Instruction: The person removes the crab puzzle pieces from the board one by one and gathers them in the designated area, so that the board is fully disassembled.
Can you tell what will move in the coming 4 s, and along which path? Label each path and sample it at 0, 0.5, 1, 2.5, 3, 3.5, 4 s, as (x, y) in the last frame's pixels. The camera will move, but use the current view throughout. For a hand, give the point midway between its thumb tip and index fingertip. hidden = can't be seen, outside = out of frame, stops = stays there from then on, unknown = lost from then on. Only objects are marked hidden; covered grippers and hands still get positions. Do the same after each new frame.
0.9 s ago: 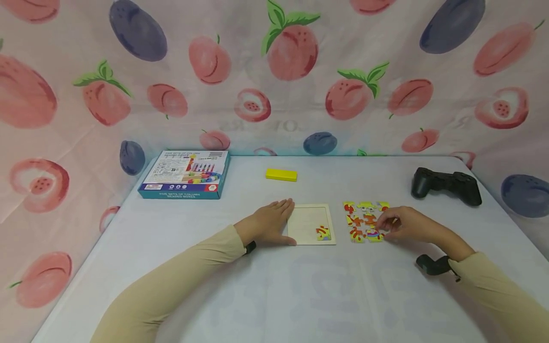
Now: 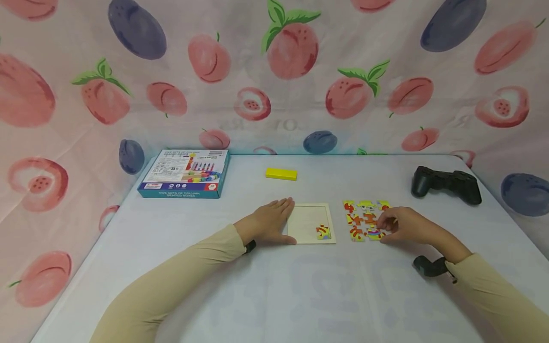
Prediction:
yellow and red crab-leg corner puzzle piece: (323, 232) (323, 232) (324, 231) (338, 224) (388, 221) (395, 231) (394, 233)
right hand: (379, 234) (342, 225) (325, 232) (341, 225) (390, 224) (397, 233) (398, 235)

